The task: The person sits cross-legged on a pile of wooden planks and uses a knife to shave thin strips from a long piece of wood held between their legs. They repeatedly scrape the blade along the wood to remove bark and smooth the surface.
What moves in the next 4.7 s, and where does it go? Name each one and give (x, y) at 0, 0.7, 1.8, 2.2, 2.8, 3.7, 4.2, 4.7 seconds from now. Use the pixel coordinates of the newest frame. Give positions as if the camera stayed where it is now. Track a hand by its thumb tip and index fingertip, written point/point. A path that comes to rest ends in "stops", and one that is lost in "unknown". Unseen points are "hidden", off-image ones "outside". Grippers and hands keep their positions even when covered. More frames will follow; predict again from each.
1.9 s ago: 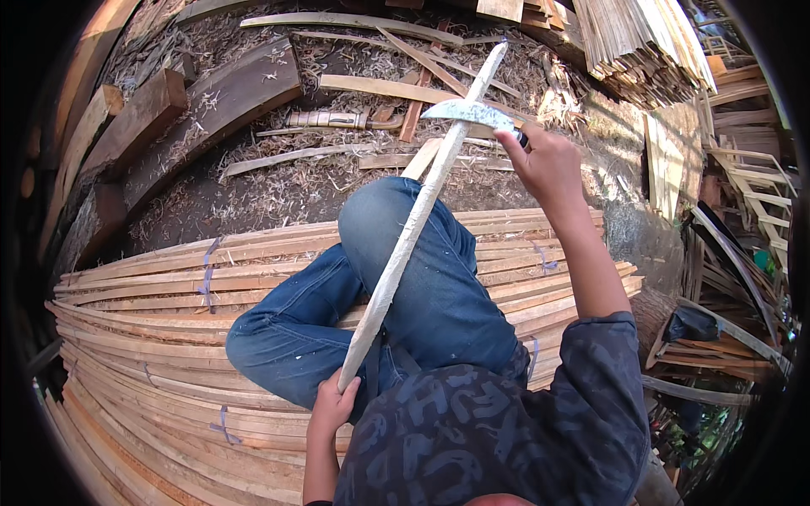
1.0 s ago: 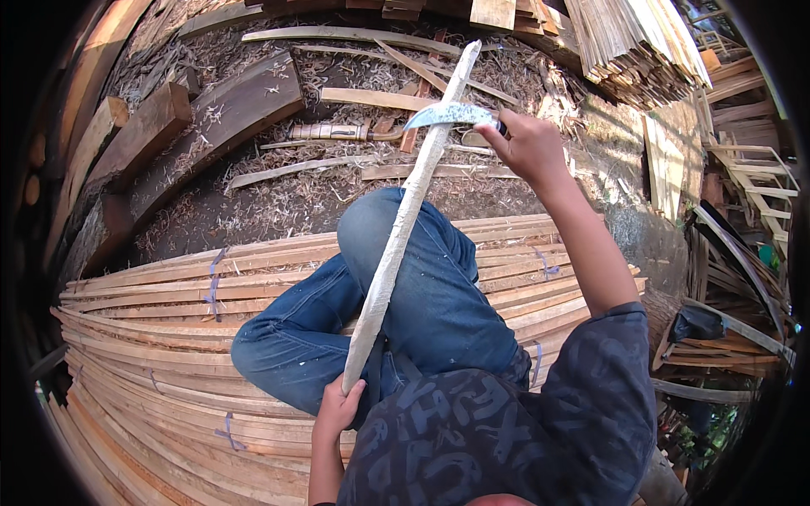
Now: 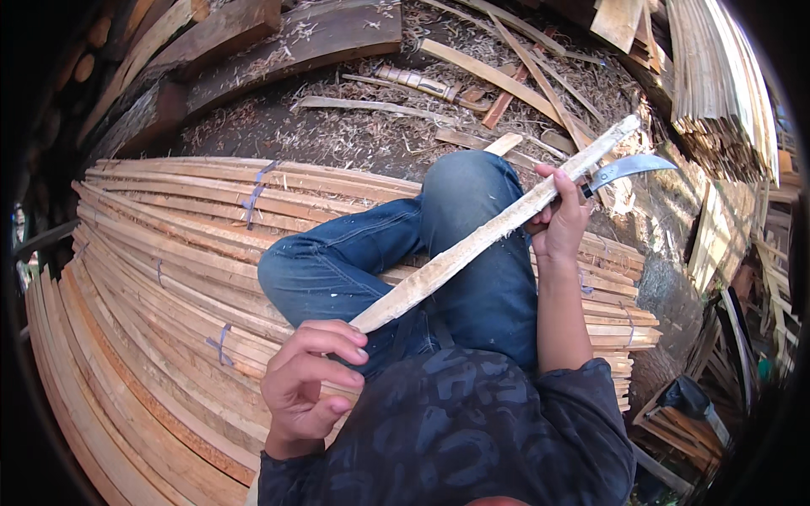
long pale wooden stick: (496, 229) (458, 263) (481, 225) (473, 208) (473, 203) (473, 200) (476, 200) (469, 186)
curved-blade knife: (613, 172) (605, 183) (586, 159) (558, 165) (508, 217) (484, 244) (573, 145) (509, 191)
left hand: (357, 410)/(356, 371) outside (348, 331)/(337, 321) (363, 339)/(351, 333) (360, 333)/(354, 329) (363, 329)/(356, 326) (363, 329)/(357, 324) (367, 323)/(359, 320)
right hand: (560, 169)/(539, 167) (567, 174)/(544, 173) (538, 164)/(536, 185) (524, 180)/(535, 206) (518, 235)/(552, 248) (506, 248)/(543, 253) (576, 165)/(603, 187) (518, 207)/(562, 212)

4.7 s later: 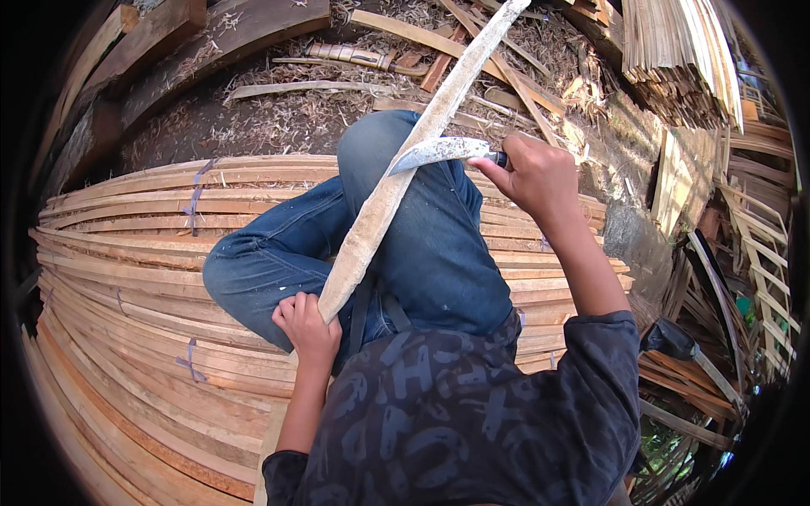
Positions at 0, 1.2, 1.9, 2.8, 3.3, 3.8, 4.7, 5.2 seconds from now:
long pale wooden stick: (416, 151) (419, 151) (418, 155) (417, 156) (422, 152) (421, 151) (414, 174) (416, 165)
curved-blade knife: (458, 149) (523, 104) (523, 85) (489, 60) (549, 31) (640, 49) (552, 127) (495, 114)
left hand: (328, 309)/(319, 307) (331, 308)/(319, 307) (332, 308)/(321, 308) (330, 309)/(320, 308) (330, 309)/(320, 309) (333, 309)/(320, 308) (320, 323)/(312, 334) (329, 317)/(319, 326)
right hand: (470, 165)/(520, 167) (529, 125)/(563, 146) (534, 110)/(573, 136) (501, 83)/(550, 109) (553, 48)/(589, 75) (643, 56)/(644, 89) (544, 144)/(516, 163) (500, 134)/(533, 153)

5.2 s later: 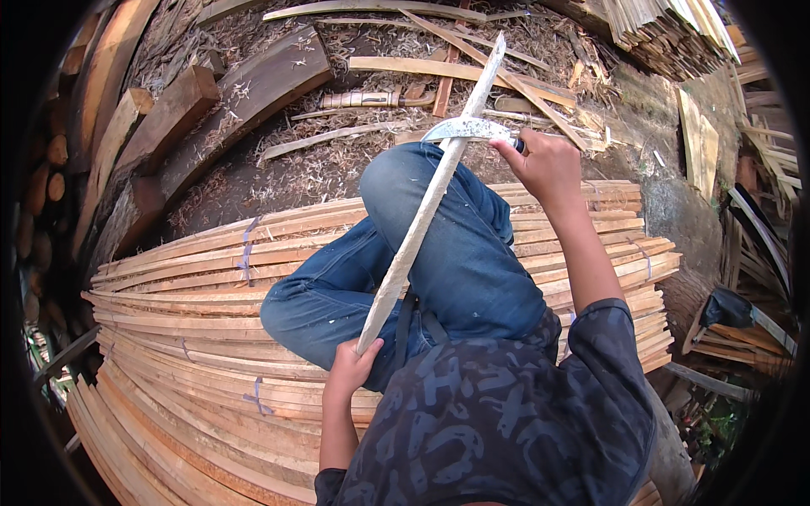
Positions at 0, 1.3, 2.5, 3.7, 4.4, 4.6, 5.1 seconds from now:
long pale wooden stick: (434, 192) (442, 187) (430, 198) (415, 177) (417, 187) (423, 188) (417, 186)
curved-blade knife: (482, 129) (517, 125) (573, 90) (410, 202) (503, 129) (460, 177) (422, 199)
left hand: (379, 342)/(372, 352) (379, 338)/(370, 351) (362, 344)/(356, 358) (377, 331)/(372, 344) (369, 353)/(356, 357) (362, 348)/(347, 355) (363, 345)/(347, 352)
right hand: (490, 147)/(530, 155) (520, 142)/(532, 167) (574, 114)/(587, 146) (421, 215)/(468, 196) (503, 148)/(499, 184) (470, 182)/(494, 198) (442, 195)/(487, 190)

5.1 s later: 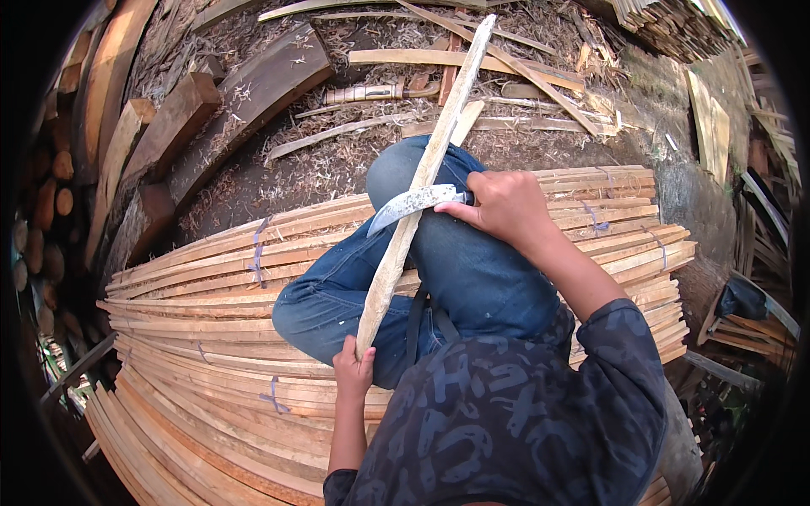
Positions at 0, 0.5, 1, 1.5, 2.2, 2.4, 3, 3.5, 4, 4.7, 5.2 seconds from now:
long pale wooden stick: (423, 181) (431, 185) (426, 188) (442, 198) (449, 198) (443, 198) (450, 196) (449, 196) (453, 195) (432, 189) (439, 196)
curved-blade knife: (427, 197) (507, 129) (521, 80) (551, 54) (478, 170) (586, 72) (454, 211) (482, 146) (546, 155) (485, 145) (475, 144)
left hand: (374, 344)/(359, 351) (378, 346)/(358, 352) (378, 346)/(356, 352) (380, 349)/(356, 354) (383, 350)/(358, 355) (382, 350)/(357, 356) (386, 347)/(360, 352) (384, 348)/(359, 352) (379, 347)/(360, 350) (369, 341)/(367, 368) (379, 354)/(376, 376)
right hand: (446, 193)/(494, 185) (509, 144)/(522, 171) (520, 106)/(553, 127) (547, 81)/(567, 116) (505, 169)/(545, 175) (571, 103)/(596, 129) (477, 207)/(520, 202) (505, 152)/(543, 156) (518, 178)/(526, 191) (515, 154)/(533, 157) (513, 152)/(524, 151)

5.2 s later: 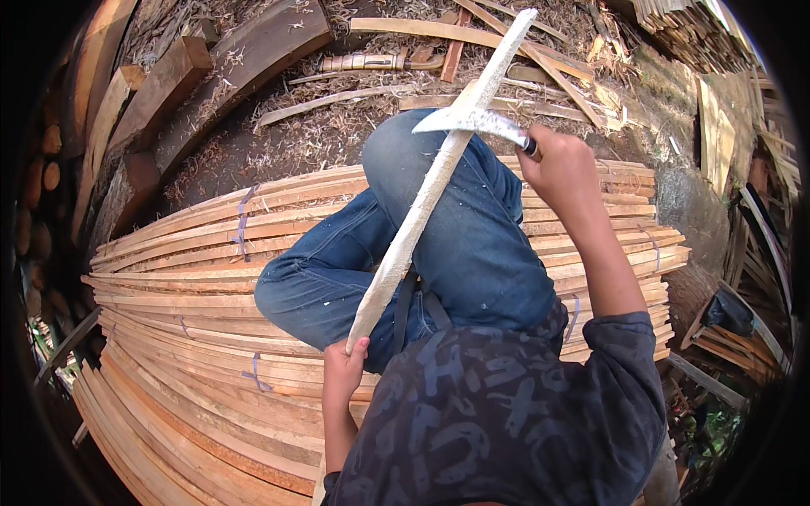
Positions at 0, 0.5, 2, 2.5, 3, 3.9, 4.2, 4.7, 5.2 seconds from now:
long pale wooden stick: (439, 173) (427, 166) (438, 199) (422, 208) (441, 199) (442, 165) (435, 164) (443, 157) (442, 154)
curved-blade knife: (486, 123) (531, 56) (520, 77) (488, 154) (513, 120) (492, 132) (472, 152) (484, 118) (484, 95)
left hand: (365, 337)/(360, 359) (386, 336)/(381, 355) (344, 409)/(318, 381) unknown
right hand: (526, 137)/(538, 136) (550, 95)/(559, 97) (459, 127)/(466, 137) (449, 119)/(462, 131) (467, 122)/(470, 129) (532, 145)/(544, 142) (515, 161)/(524, 155) (529, 119)/(538, 114) (520, 89)/(529, 89)

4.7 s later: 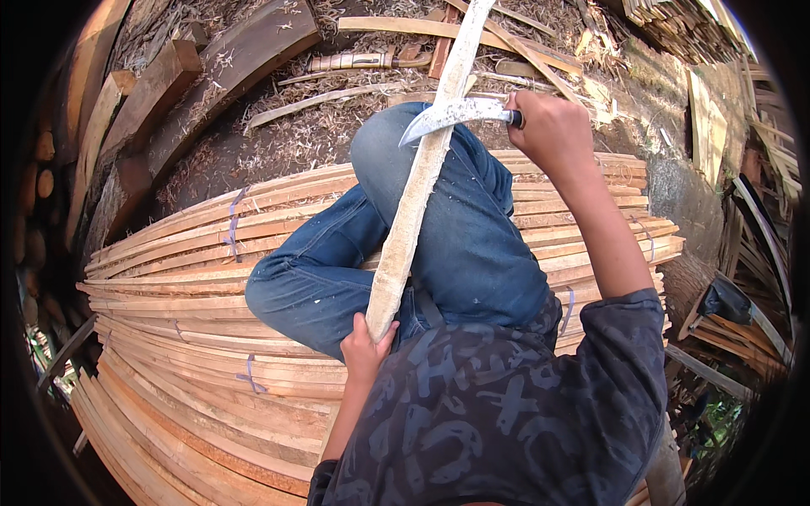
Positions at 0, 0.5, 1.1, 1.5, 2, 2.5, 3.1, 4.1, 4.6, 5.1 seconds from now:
long pale wooden stick: (430, 152) (429, 148) (424, 145) (427, 140) (413, 139) (410, 138) (411, 143) (442, 140) (482, 160) (492, 161)
curved-blade knife: (470, 110) (469, 87) (548, 21) (571, 22) (485, 8) (482, 1) (426, 110) (490, 61) (586, 147) (588, 163)
left hand: (399, 323)/(367, 324) (397, 325)/(372, 322) (397, 326)/(373, 323) (397, 325)/(374, 321) (395, 323)/(378, 314) (395, 321)/(380, 310) (396, 319)/(378, 316) (409, 319)/(390, 311) (403, 322)/(401, 312) (385, 324)/(383, 335)
right hand: (515, 110)/(524, 105) (505, 80)/(514, 79) (545, 35)/(559, 38) (567, 22)/(582, 30) (507, 27)/(520, 29) (509, 20)/(522, 22) (469, 92)/(479, 89) (519, 66)/(525, 64) (566, 155)/(569, 175) (605, 188)/(612, 189)

